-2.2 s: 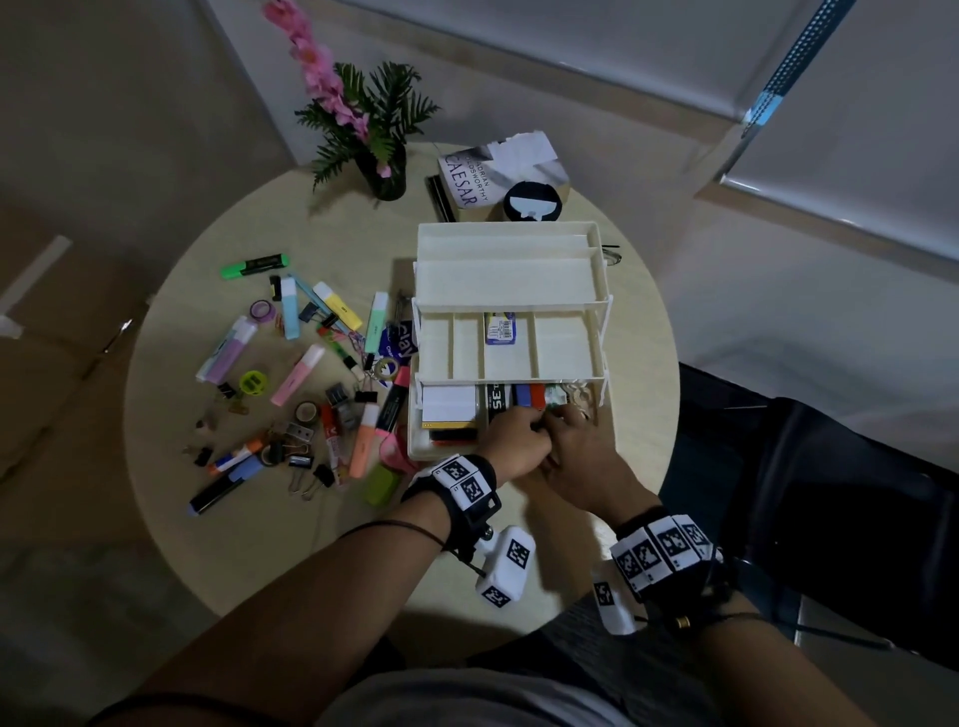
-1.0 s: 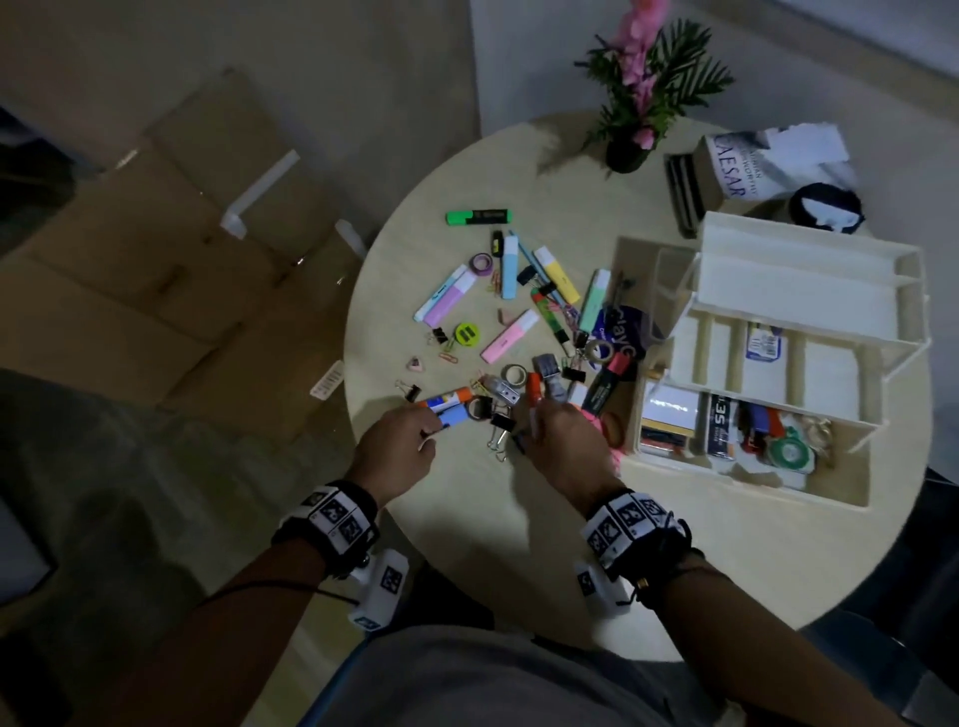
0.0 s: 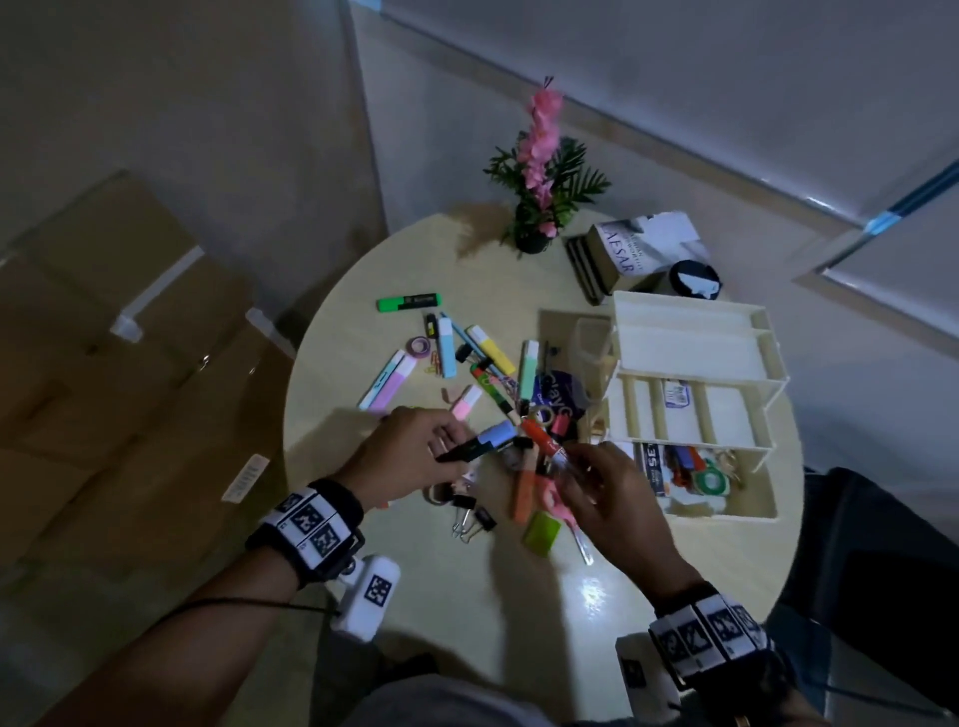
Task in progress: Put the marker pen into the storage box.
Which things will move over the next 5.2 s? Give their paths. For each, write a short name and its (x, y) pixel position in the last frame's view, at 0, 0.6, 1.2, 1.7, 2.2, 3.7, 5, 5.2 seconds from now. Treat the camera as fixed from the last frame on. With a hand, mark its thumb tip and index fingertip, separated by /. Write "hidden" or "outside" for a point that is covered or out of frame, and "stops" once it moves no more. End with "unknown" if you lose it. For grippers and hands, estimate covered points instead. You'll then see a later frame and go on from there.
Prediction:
black highlighter with blue cap: (479, 442) (663, 379) (697, 340) (668, 335) (656, 332) stops
marker pen with orange-red cap: (550, 445) (738, 308) (711, 310) stops
orange and white glue stick: hidden hidden hidden hidden hidden (404, 497) (639, 487) (638, 484)
small silver stapler: hidden hidden hidden hidden hidden (451, 461) (712, 476) (682, 487)
left hand: (467, 471)/(461, 450) (643, 408)/(643, 385) (681, 360)/(678, 344) (644, 339)/(643, 341) (636, 348)/(632, 339) (387, 515)/(388, 504) (629, 500)/(629, 483) (633, 498)/(632, 482)
right hand: (564, 475)/(563, 459) (760, 317)/(754, 310) (747, 321)/(744, 310) (758, 327)/(753, 322) (718, 379)/(715, 372) (441, 482)/(445, 446) (742, 470)/(741, 468) (704, 481)/(703, 482)

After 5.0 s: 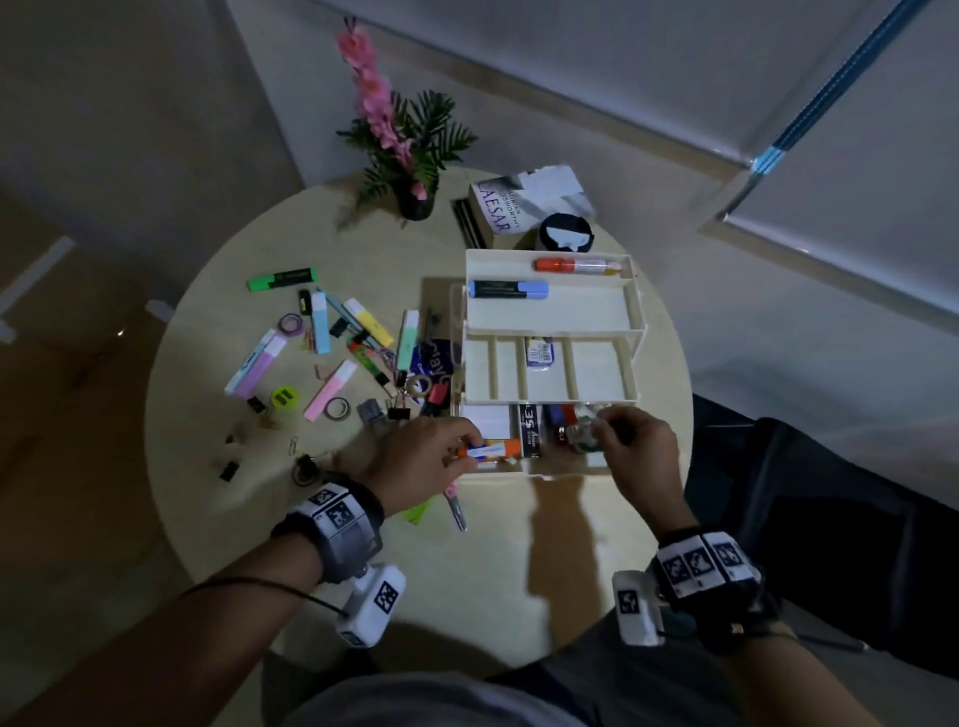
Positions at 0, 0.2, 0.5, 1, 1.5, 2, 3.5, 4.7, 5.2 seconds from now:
small silver stapler: (583, 433) (561, 446) (548, 457) (550, 458) hidden hidden hidden (551, 462) (551, 462)
pastel purple highlighter: (261, 366) (261, 366) (261, 366) (261, 366) (261, 366) (261, 366) (281, 369) (514, 303) (520, 306)
pastel mint green highlighter: (408, 340) (408, 340) (408, 340) (408, 340) (408, 340) (408, 340) (393, 335) (595, 295) (590, 291)
left hand: (476, 463)/(477, 446) (483, 461)/(484, 444) (484, 460)/(486, 443) (470, 461)/(476, 446) (460, 457)/(469, 462) (315, 460)/(328, 451) (277, 383)/(258, 380) (510, 305)/(506, 301) (513, 305)/(514, 298)
right hand: (599, 425)/(596, 422) (567, 439)/(564, 440) (558, 447)/(551, 451) (554, 458)/(550, 460) (515, 445)/(513, 449) (381, 374)/(388, 371) (392, 351)/(401, 372) (627, 313)/(630, 299) (623, 290)/(625, 278)

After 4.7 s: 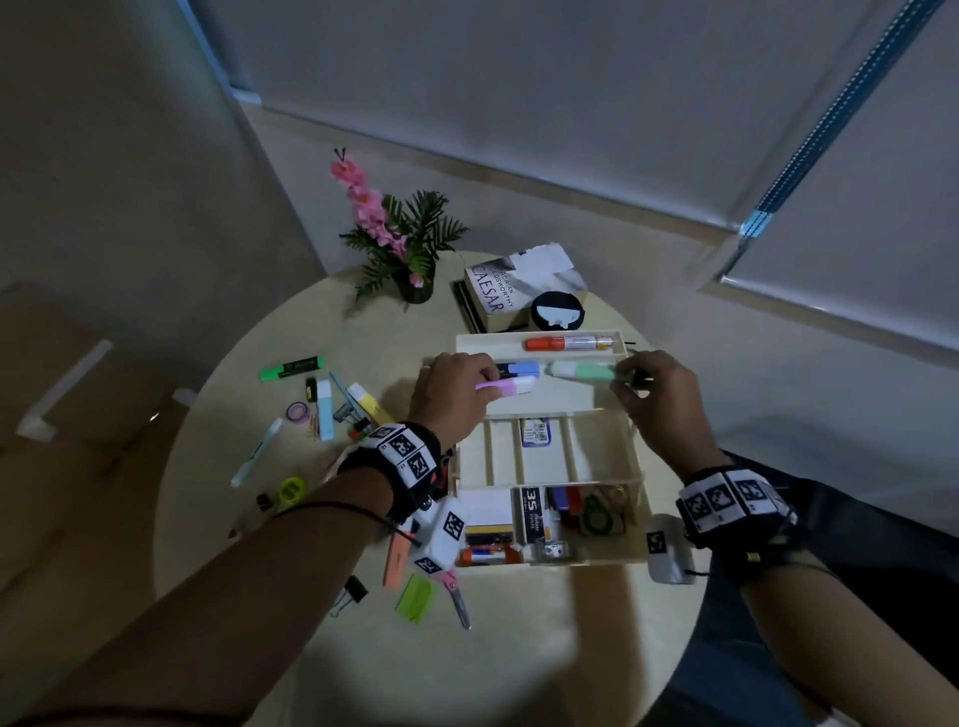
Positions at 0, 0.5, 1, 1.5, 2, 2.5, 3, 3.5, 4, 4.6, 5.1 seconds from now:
long thin blue pen: (345, 395) (345, 395) (345, 395) (345, 395) (345, 395) (341, 395) (337, 396) (380, 372) (540, 326) (548, 349) (550, 357)
slim light blue and white marker: (256, 453) (256, 453) (256, 453) (256, 453) (256, 453) (256, 453) (253, 449) (273, 441) (358, 355) (500, 345) (507, 353)
left hand: (500, 389)/(495, 385) (503, 389)/(504, 381) (501, 393)/(503, 382) (397, 429)/(402, 426) (220, 527)/(229, 523) (202, 543)/(207, 547) (220, 500)/(227, 488) (252, 457)/(240, 457) (341, 380)/(329, 374) (490, 354)/(490, 341) (494, 359)/(491, 354)
right hand: (620, 390)/(621, 377) (614, 367)/(615, 355) (599, 359)/(623, 349) (464, 390)/(466, 389) (340, 423)/(341, 418) (308, 381)/(336, 397) (317, 375)/(331, 380) (391, 346)/(401, 338) (589, 301)/(594, 301) (588, 350)/(585, 342) (590, 344)/(595, 341)

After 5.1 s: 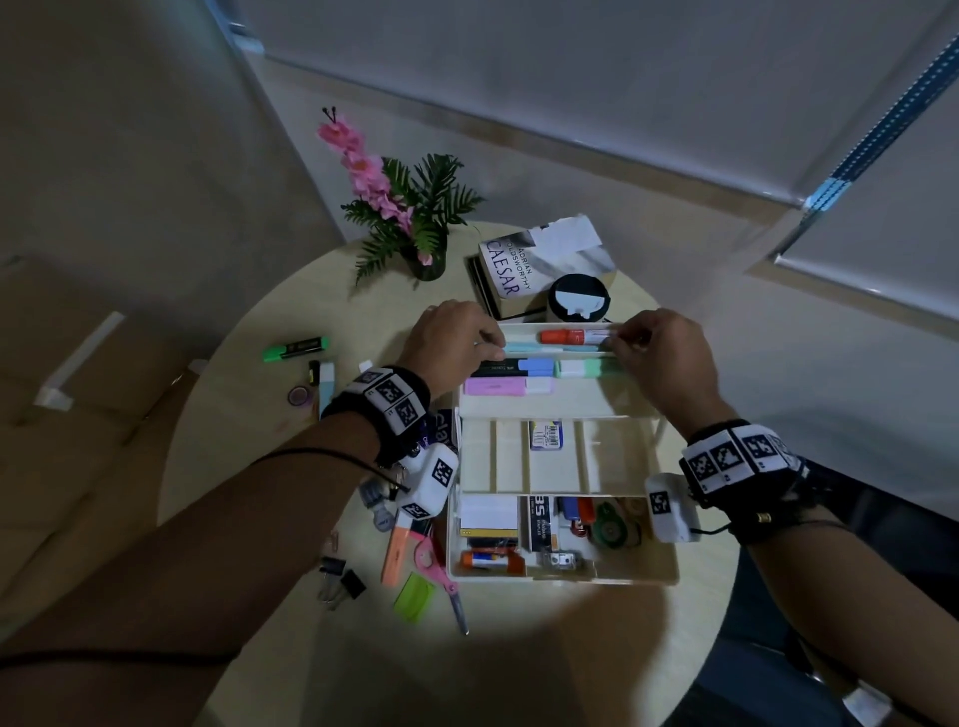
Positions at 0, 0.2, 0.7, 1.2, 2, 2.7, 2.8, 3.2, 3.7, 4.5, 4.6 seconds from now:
black highlighter with pink cap: (433, 497) (433, 497) (433, 497) (438, 481) (393, 543) (389, 542) (386, 541) (417, 583) (602, 485) (595, 450) (596, 448)
pastel orange highlighter: (396, 550) (396, 550) (396, 550) (396, 550) (396, 550) (396, 550) (383, 567) (396, 569) (410, 507) (587, 390) (598, 387)
left hand: (503, 354)/(500, 348) (502, 353)/(497, 352) (355, 444)/(360, 435) (276, 536)/(281, 524) (275, 542)/(285, 526) (310, 538)/(329, 527) (330, 553)/(355, 541) (345, 528)/(364, 540) (356, 508)/(381, 492) (551, 402)/(555, 378) (568, 400)/(571, 376)
right hand: (613, 340)/(619, 336) (607, 337)/(617, 338) (442, 437)/(439, 437) (407, 536)/(411, 503) (382, 572)/(380, 578) (378, 555)/(390, 551) (378, 561)/(382, 558) (431, 601)/(422, 578) (615, 516)/(618, 499) (600, 484)/(591, 463) (601, 490)/(593, 467)

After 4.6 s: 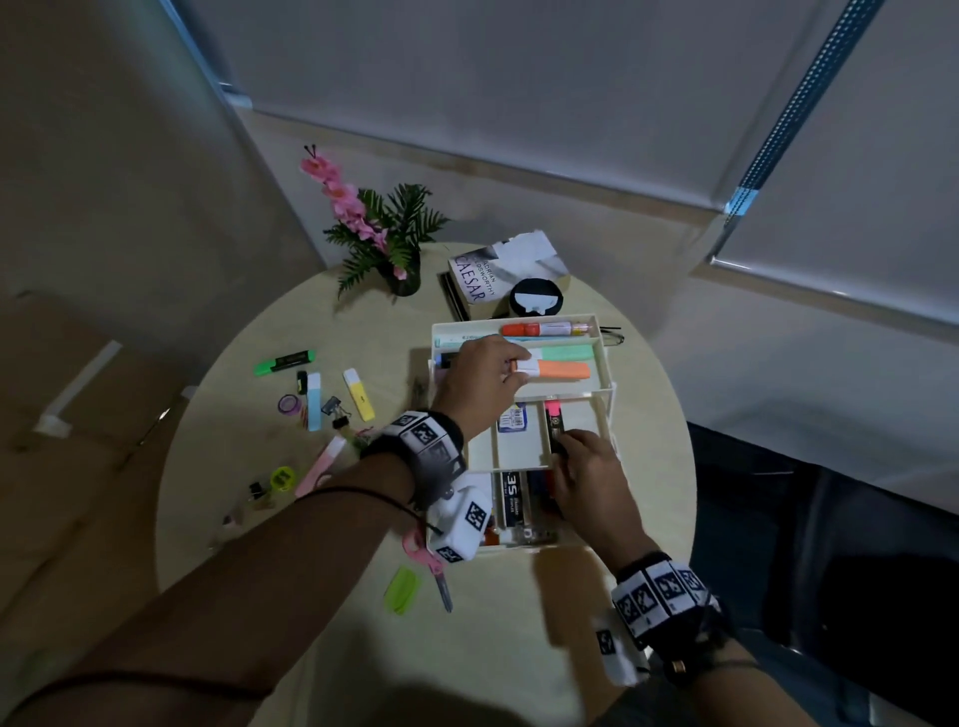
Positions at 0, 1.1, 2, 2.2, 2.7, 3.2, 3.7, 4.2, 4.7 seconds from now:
pastel yellow highlighter: (360, 394) (360, 394) (355, 390) (352, 400) (351, 406) (378, 392) (567, 382) (554, 382) (540, 387)
black highlighter with green cap: (285, 361) (285, 361) (285, 361) (285, 361) (290, 362) (288, 351) (353, 388) (448, 442) (509, 449)
left hand: (525, 379)/(526, 359) (360, 435)/(365, 422) (203, 507)/(210, 497) (224, 465)/(231, 454) (272, 375)/(281, 356) (271, 369)/(272, 355) (335, 401)/(344, 378) (434, 454)/(442, 430) (500, 453)/(507, 441)
right hand: (561, 461)/(554, 442) (429, 464)/(417, 454) (337, 406)/(363, 401) (335, 409)/(351, 418) (337, 430)/(344, 433) (379, 414)/(373, 406) (595, 370)/(583, 369) (578, 381)/(589, 374) (560, 391)/(561, 387)

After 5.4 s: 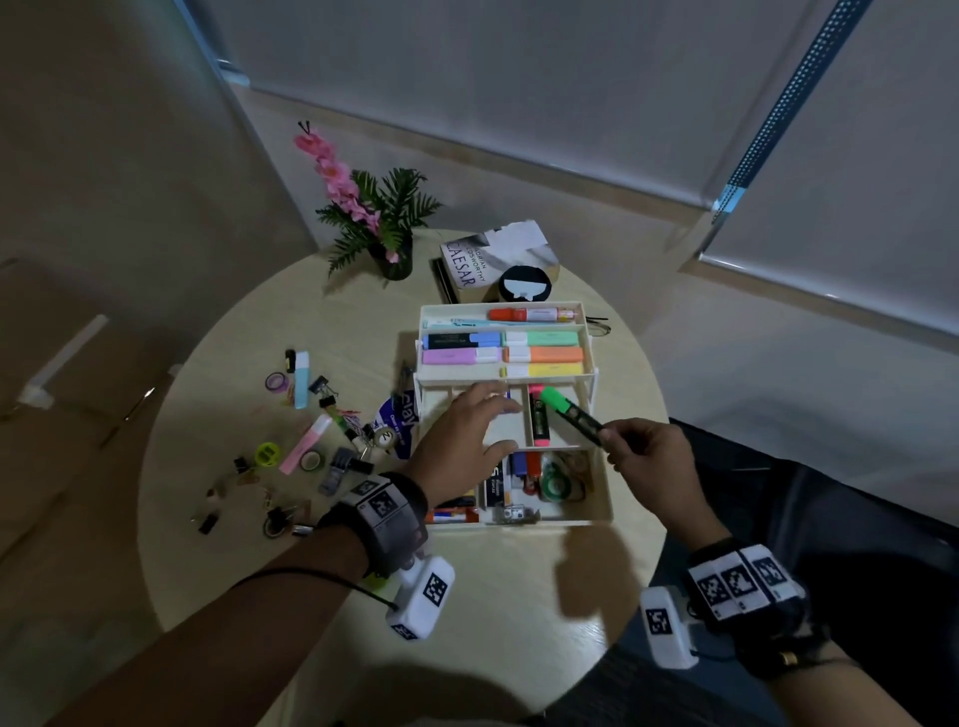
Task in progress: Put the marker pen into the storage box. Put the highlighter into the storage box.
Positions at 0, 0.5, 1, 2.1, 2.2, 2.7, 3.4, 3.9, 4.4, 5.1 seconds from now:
black highlighter with green cap: (575, 417) (555, 413) stops
pastel blue highlighter: (301, 379) (301, 379) (301, 379) (297, 369) (300, 372) (336, 411) (378, 415) (534, 396) (567, 397) (569, 379)
pastel pink highlighter: (304, 444) (304, 444) (304, 444) (304, 444) (304, 444) (310, 430) (315, 400) (453, 376) (468, 371) (472, 371)
left hand: (513, 445)/(519, 411) (460, 466)/(470, 444) (353, 473)/(363, 451) (154, 521)/(165, 510) (170, 506)/(183, 496) (283, 453)/(300, 417) (294, 425)/(293, 408) (432, 389)/(436, 377) (438, 377)/(446, 372) (449, 347)/(457, 340)
right hand: (605, 433)/(603, 442) (559, 426)/(561, 419) (530, 431)/(532, 435) (282, 388)/(306, 382) (280, 386)/(313, 378) (342, 412)/(335, 424) (381, 421)/(376, 428) (538, 406)/(538, 406) (576, 407)/(571, 398) (579, 393)/(575, 382)

